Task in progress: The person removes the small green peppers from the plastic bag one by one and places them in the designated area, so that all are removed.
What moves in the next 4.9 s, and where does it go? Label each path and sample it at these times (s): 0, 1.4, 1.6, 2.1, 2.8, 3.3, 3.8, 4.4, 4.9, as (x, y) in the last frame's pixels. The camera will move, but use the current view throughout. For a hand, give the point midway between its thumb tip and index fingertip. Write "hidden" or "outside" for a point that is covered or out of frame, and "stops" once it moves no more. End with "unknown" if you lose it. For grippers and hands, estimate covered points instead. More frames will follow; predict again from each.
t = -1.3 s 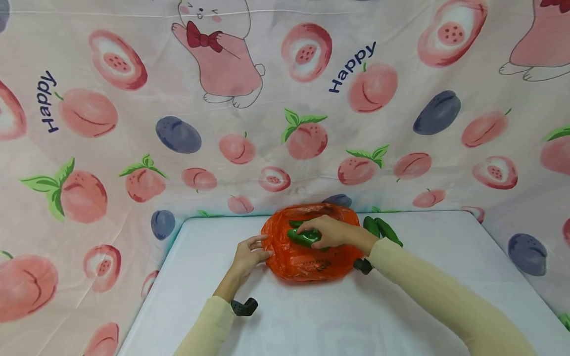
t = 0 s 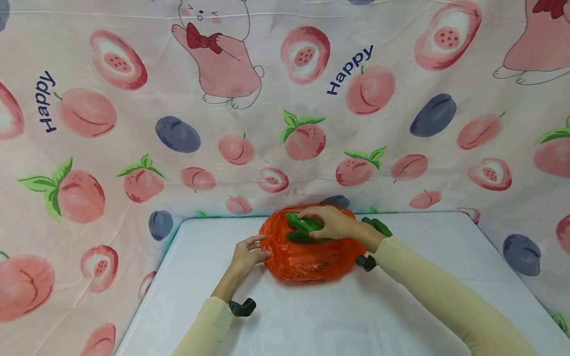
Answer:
green pepper: (305, 224) (331, 215) (340, 213) (363, 212) (390, 215) (396, 217) (402, 219) (404, 225) (401, 232)
right hand: (305, 227) (331, 216) (340, 215) (364, 213) (388, 215) (395, 216) (400, 218) (401, 223) (399, 228)

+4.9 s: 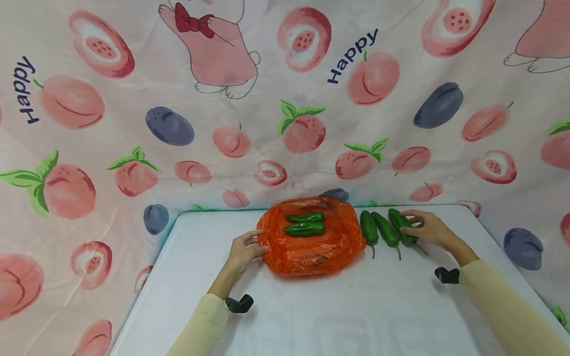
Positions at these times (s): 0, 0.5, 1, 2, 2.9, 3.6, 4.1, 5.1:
right hand: (400, 222) (398, 224) (398, 225) (397, 224) (398, 223) (401, 217) (399, 210) (376, 204)

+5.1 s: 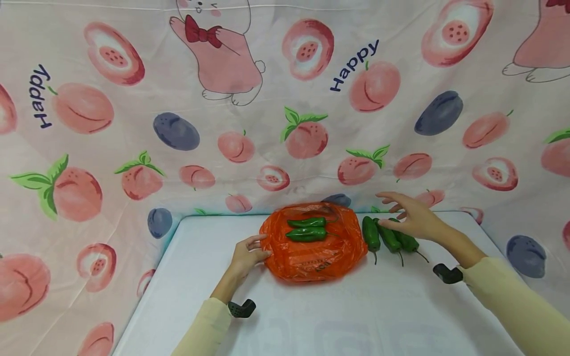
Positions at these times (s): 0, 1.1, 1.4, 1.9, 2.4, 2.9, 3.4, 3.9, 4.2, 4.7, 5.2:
right hand: (377, 209) (334, 217) (324, 221) (313, 224) (307, 228) (305, 232) stops

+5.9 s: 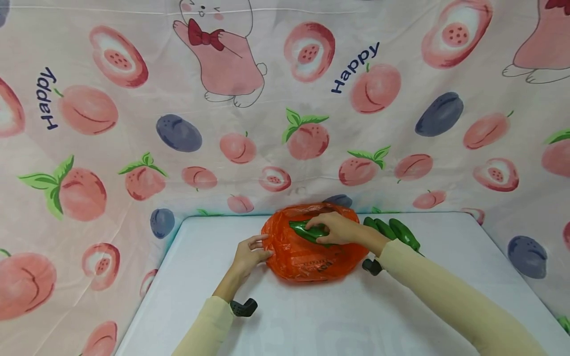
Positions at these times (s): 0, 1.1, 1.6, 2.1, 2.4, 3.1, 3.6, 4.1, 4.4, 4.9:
green pepper: (309, 231) (339, 238) (359, 241) (377, 247) (384, 253) (391, 271) (389, 276) stops
right hand: (312, 236) (339, 239) (360, 244) (379, 250) (385, 254) (390, 266) (387, 272) stops

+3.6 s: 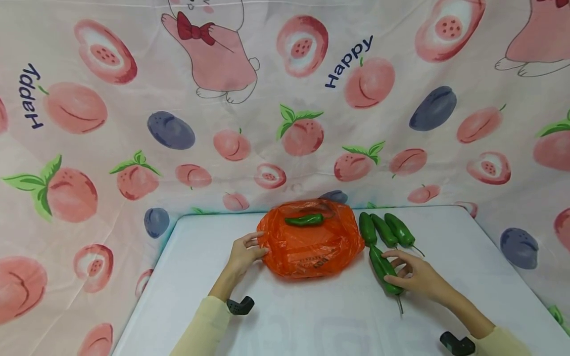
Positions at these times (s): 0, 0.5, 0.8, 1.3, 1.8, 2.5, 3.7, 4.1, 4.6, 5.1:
right hand: (383, 267) (381, 270) (381, 270) (381, 270) (381, 270) (384, 269) (383, 249) (376, 243) (359, 231) (334, 226)

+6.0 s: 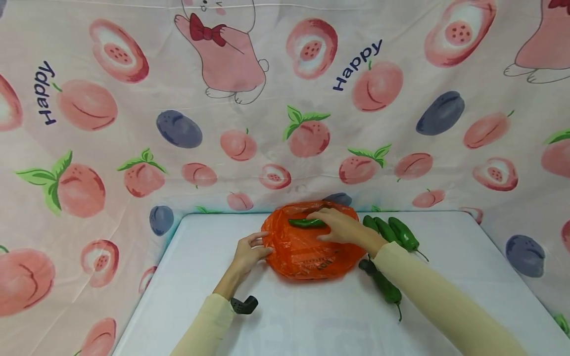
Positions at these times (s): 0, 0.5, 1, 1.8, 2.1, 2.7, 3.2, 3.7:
slender green pepper: (307, 223) (305, 224) (304, 225) (305, 225) (305, 225) (308, 230) (309, 232) (310, 234)

